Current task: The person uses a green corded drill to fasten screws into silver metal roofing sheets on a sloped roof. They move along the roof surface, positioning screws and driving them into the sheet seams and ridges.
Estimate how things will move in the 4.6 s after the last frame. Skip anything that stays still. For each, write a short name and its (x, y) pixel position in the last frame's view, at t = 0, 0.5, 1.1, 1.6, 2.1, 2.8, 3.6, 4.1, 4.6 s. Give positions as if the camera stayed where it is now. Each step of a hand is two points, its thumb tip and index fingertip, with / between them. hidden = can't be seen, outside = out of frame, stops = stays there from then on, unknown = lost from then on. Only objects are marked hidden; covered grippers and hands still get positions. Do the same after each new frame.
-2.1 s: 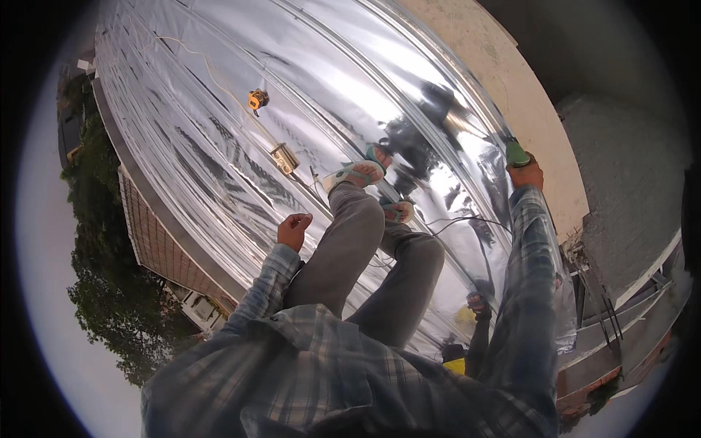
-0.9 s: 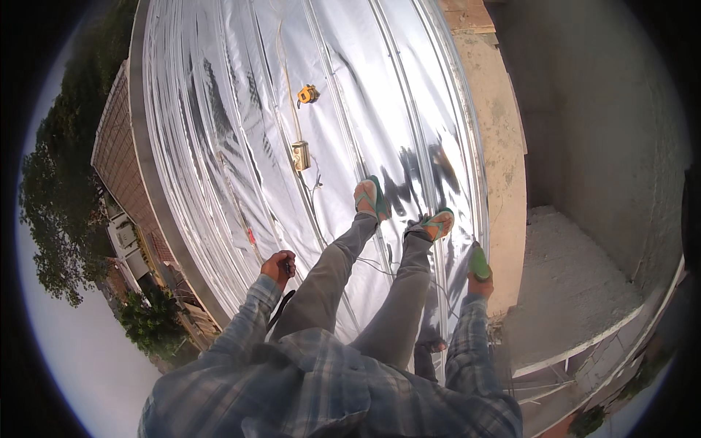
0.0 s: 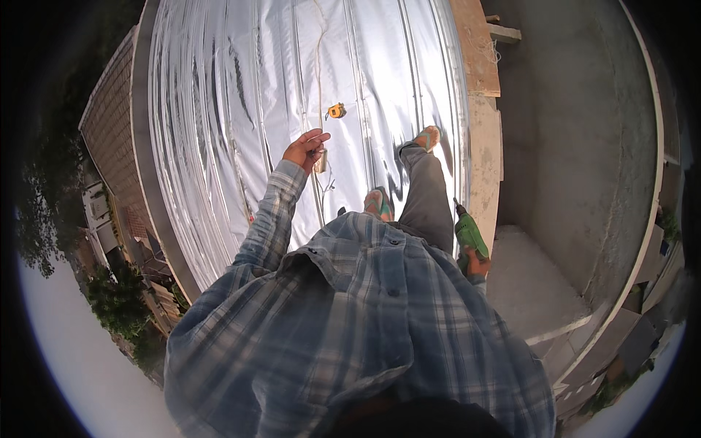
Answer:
green corded drill: (470, 233) (524, 152) (471, 77) (471, 66) (456, 52) (446, 51) (491, 115) (484, 136) (453, 101)
small blue roofing screw: hidden hidden (404, 17) (421, 6) outside outside (492, 52) (481, 87) (462, 61)
left hand: (316, 141)/(319, 132) (261, 109)/(262, 106) (397, 13)/(400, 17) (419, 3)/(422, 8) outside/(409, 1) outside outside unknown
right hand: (467, 248)/(474, 244) (540, 166)/(536, 161) (485, 93)/(486, 90) (477, 80)/(480, 81) (455, 62)/(474, 66) (442, 64)/(466, 67) (488, 122)/(495, 132) (486, 144)/(490, 157) (449, 105)/(454, 117)

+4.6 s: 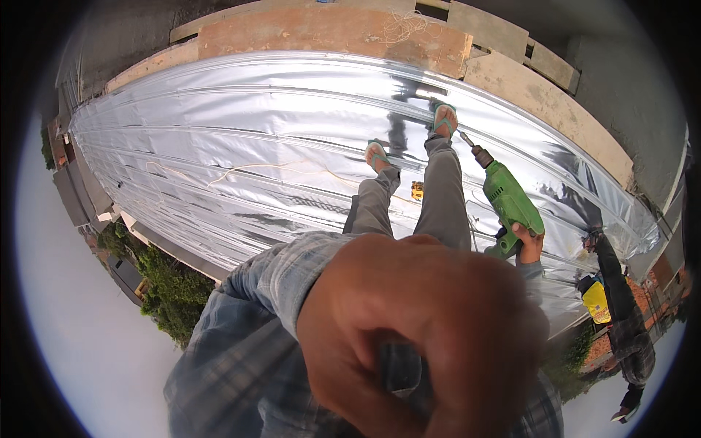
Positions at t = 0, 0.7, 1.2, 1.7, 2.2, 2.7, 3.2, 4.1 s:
green corded drill: (509, 199) (472, 274) (479, 246) (453, 252) (458, 199) (448, 199) (441, 201) (440, 205)
small blue roofing screw: (459, 131) (476, 214) (467, 185) (457, 165) (444, 144) (433, 144) (426, 157) (419, 163)
left hand: outside/(486, 420) (412, 54)/(405, 37) (405, 51)/(402, 36) (388, 47)/(394, 35) (396, 40)/(403, 30) (422, 49)/(412, 34) (450, 67)/(453, 54) (461, 71)/(456, 66)
right hand: (515, 226)/(521, 206) (468, 303)/(467, 291) (472, 280)/(476, 273) (446, 275)/(455, 268) (450, 220)/(468, 208) (449, 216)/(452, 203) (451, 216)/(446, 203) (444, 226)/(447, 216)

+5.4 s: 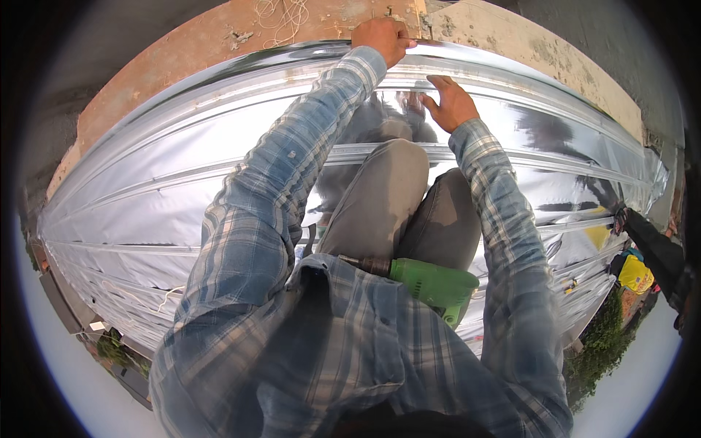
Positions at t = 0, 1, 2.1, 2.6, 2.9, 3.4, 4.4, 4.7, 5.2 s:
green corded drill: (433, 285) (433, 285) (433, 285) (425, 282) (424, 293) (476, 301) (459, 122) (457, 117) (428, 96)
small blue roofing screw: hidden hidden hidden hidden hidden (392, 229) (400, 87) (399, 84) (394, 78)
left hand: (416, 44)/(401, 42) (411, 55)/(405, 51) (393, 91)/(398, 77) (394, 87)/(398, 74) (388, 86)/(406, 76) (407, 104)/(403, 70) (399, 90)/(404, 73) (400, 88)/(406, 72) (389, 94)/(401, 82)
right hand: (423, 96)/(432, 80) (406, 94)/(408, 79) (480, 247)/(491, 224) (430, 311)/(454, 278) (430, 325)/(447, 287) (469, 334)/(487, 302) (470, 152)/(482, 130) (469, 149)/(482, 125) (446, 141)/(462, 108)

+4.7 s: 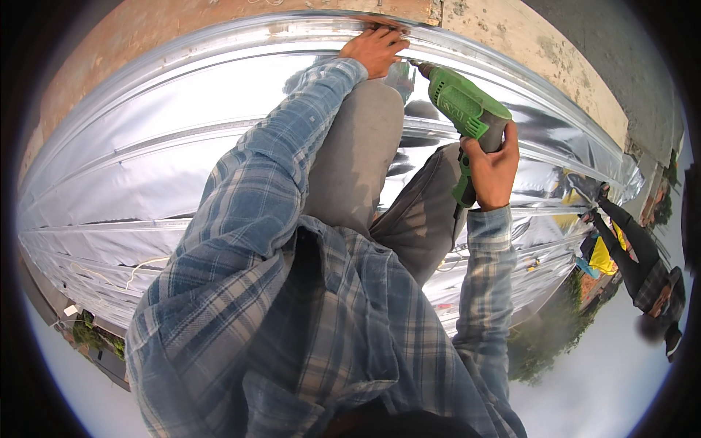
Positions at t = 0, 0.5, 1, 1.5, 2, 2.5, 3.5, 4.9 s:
green corded drill: (467, 107) (443, 82) (425, 68) (428, 80) (425, 84) (428, 85) (440, 102) (467, 279)
left hand: (397, 59)/(405, 44) (384, 65)/(400, 54) (377, 70)/(378, 56) (379, 64)/(382, 50) (382, 59)/(388, 45) (384, 60)/(396, 45) outside (354, 174)/(363, 166)
right hand: (470, 140)/(486, 117) (449, 130)/(469, 97) (442, 126)/(461, 82) (442, 125)/(459, 85) (444, 123)/(451, 79) (449, 125)/(450, 76) (447, 129)/(455, 87) (470, 300)/(487, 248)

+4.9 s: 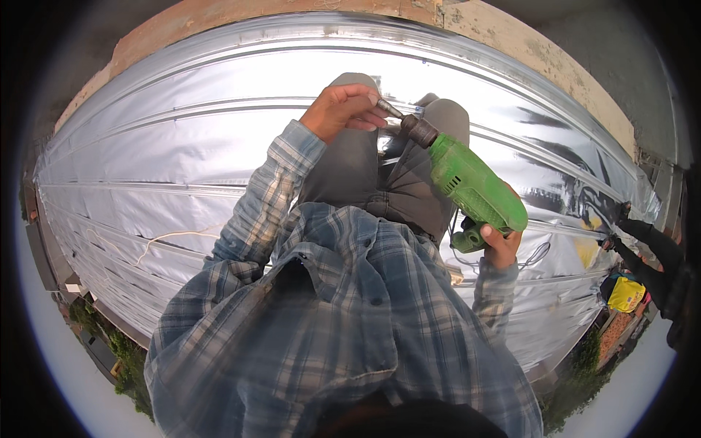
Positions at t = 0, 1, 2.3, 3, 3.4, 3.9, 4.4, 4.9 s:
green corded drill: (473, 185) (468, 54) (463, 44) (459, 44) (459, 43) (458, 36) (444, 40) (462, 34)
small blue roofing screw: (376, 100) (420, 36) (416, 35) (414, 37) hidden hidden hidden hidden
left hand: (373, 94)/(381, 101) (408, 72)/(414, 50) (482, 49)/(484, 28) (478, 47)/(477, 28) (476, 55)/(467, 24) (471, 58)/(455, 19) (326, 101)/(313, 86) (279, 247)/(269, 243)
right hand: (483, 225)/(495, 185) (472, 64)/(481, 57) (473, 57)/(476, 40) (468, 57)/(469, 39) (468, 52)/(464, 36) (461, 52)/(455, 32) (465, 53)/(450, 30) (485, 48)/(464, 24)

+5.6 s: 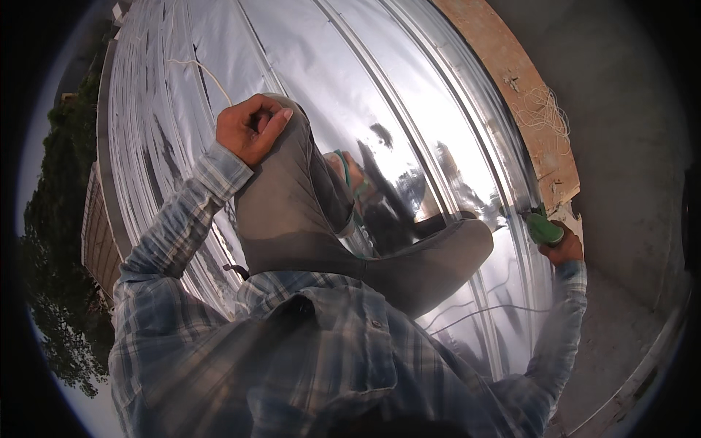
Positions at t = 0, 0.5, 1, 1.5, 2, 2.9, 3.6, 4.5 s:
green corded drill: (542, 229) (529, 223) (528, 219) (558, 321) (576, 174) outside hidden hidden
left hand: (286, 116)/(279, 113) (298, 149)/(291, 149) (304, 219)/(294, 221) unknown
right hand: (543, 248)/(552, 222) (527, 240)/(537, 218) (524, 237)/(534, 219) (556, 341)/(560, 321) (510, 296)/(517, 269) outside unknown

